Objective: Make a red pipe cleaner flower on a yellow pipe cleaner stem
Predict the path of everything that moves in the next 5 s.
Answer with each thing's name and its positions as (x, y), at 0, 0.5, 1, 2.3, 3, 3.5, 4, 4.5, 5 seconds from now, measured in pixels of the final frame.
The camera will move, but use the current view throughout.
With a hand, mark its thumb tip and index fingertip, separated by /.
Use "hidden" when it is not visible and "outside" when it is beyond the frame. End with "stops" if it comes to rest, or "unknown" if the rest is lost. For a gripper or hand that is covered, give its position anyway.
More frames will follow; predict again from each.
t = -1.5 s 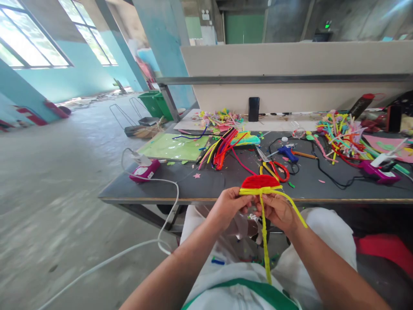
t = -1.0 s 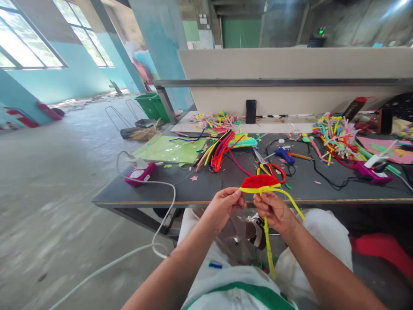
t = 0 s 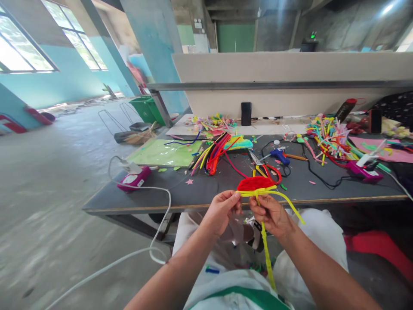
red pipe cleaner flower with yellow stem: (256, 190) (256, 189) (254, 188) (249, 197) (278, 139) (263, 150) (271, 160) stops
left hand: (240, 194)/(239, 202) (241, 192)/(239, 201) (241, 193)/(240, 200) (267, 192)/(266, 194) (258, 136)/(272, 143) (261, 149)/(263, 152) (264, 152)/(269, 160) (265, 155)/(263, 160) (266, 154)/(265, 163)
right hand: (257, 198)/(256, 201) (257, 197)/(255, 198) (256, 197)/(255, 198) (255, 200)/(255, 199) (278, 148)/(278, 147) (273, 156)/(270, 157) (271, 159)/(270, 161) (276, 159)/(276, 163) (274, 158)/(274, 161)

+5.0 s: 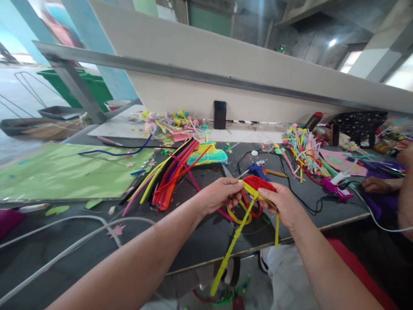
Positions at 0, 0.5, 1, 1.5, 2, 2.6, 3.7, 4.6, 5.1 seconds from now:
red pipe cleaner flower with yellow stem: (257, 191) (251, 192) (248, 194) (247, 192) (246, 190) stops
left hand: (247, 184)/(245, 194) (248, 190)/(244, 197) (249, 192)/(244, 199) (247, 192)/(243, 198) (246, 190)/(243, 197) (246, 189)/(242, 195) (244, 188)/(242, 194) (246, 190)/(248, 192) (246, 191)/(247, 190)
right hand: (258, 189)/(256, 191) (253, 190)/(252, 192) (258, 183)/(247, 187) (267, 189)/(257, 194) (265, 194)/(264, 183) (266, 191)/(266, 186) (262, 195)/(259, 195) (255, 191)/(262, 188) (256, 189)/(264, 182)

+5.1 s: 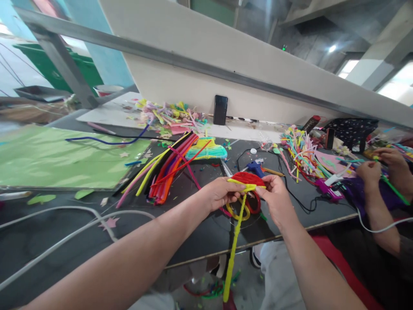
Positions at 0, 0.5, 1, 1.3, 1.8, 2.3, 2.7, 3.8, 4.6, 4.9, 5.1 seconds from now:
red pipe cleaner flower with yellow stem: (247, 185) (246, 183) (246, 183) (248, 183) (248, 185) (248, 185) (248, 184) (251, 184) (250, 184) (250, 182) (257, 179)
left hand: (247, 188)/(247, 187) (246, 188)/(246, 185) (245, 188)/(245, 187) (248, 192)/(247, 191) (249, 192)/(247, 193) (248, 186)/(242, 191) (249, 184)/(245, 191) (252, 193)/(252, 193) (250, 188)/(248, 190) (251, 185)/(246, 183) (247, 182)/(238, 171)
right hand: (257, 186)/(265, 180) (263, 183)/(259, 188) (262, 185)/(259, 190) (264, 183)/(260, 191) (256, 188)/(255, 191) (256, 189)/(254, 191) (256, 193)/(253, 185) (253, 188)/(252, 186) (251, 188)/(251, 185) (251, 187)/(251, 184) (256, 184)/(257, 182)

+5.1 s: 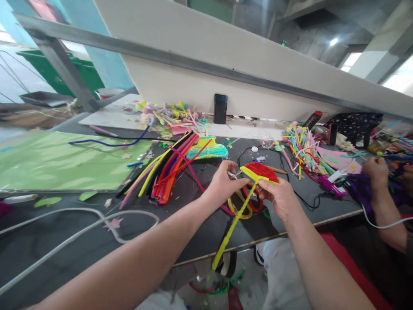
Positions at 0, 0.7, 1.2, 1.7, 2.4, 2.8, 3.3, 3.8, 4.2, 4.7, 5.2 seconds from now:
red pipe cleaner flower with yellow stem: (258, 177) (255, 178) (252, 175) (250, 177) (254, 183) (256, 186) (257, 186) (255, 189) (257, 188) (256, 180) (254, 178)
left hand: (248, 180)/(239, 170) (251, 187)/(251, 186) (246, 183)/(247, 183) (245, 184)/(247, 186) (248, 190)/(248, 193) (248, 195)/(247, 199) (249, 197)/(248, 201) (248, 193)/(246, 199) (253, 195)/(249, 199) (251, 187)/(248, 191) (251, 186)/(246, 190)
right hand: (258, 182)/(258, 180) (253, 184)/(252, 177) (271, 174)/(255, 178) (272, 172)/(253, 181) (258, 182)/(253, 186) (257, 186)/(255, 189) (257, 186)/(255, 189) (254, 190)/(250, 191) (256, 188)/(253, 191) (270, 178)/(258, 183) (255, 185)/(253, 184)

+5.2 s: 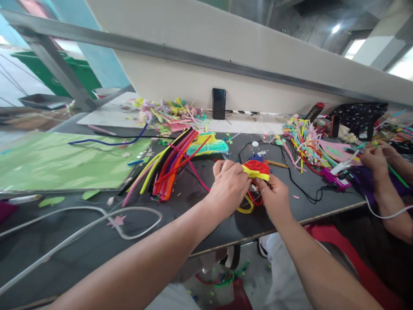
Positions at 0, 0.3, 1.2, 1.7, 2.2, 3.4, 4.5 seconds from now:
right hand: (256, 179)/(254, 179) (257, 180)/(254, 183) (254, 181)/(251, 187) (269, 172)/(258, 175) (261, 180)/(257, 180) (258, 183)/(254, 182) (255, 183)/(252, 179)

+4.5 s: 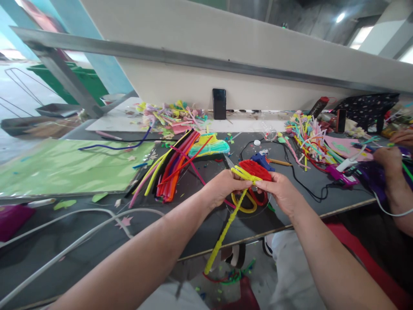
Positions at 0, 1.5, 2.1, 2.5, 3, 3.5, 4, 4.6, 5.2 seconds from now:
red pipe cleaner flower with yellow stem: (252, 177) (253, 171) (251, 174) (252, 175) (254, 177) (251, 172) (237, 153) (251, 150) (250, 151)
left hand: (256, 185)/(256, 183) (241, 163)/(240, 171) (242, 164)/(241, 173) (242, 165)/(243, 172) (245, 168)/(243, 175) (241, 165)/(241, 170) (223, 151)/(229, 153) (236, 159)/(235, 165) (234, 159)/(234, 164)
right hand: (256, 182)/(253, 179) (270, 172)/(271, 181) (275, 169)/(268, 173) (271, 171)/(267, 175) (270, 172)/(267, 173) (279, 164)/(269, 169) (255, 181)/(248, 181) (260, 182)/(256, 179) (259, 183)/(254, 180)

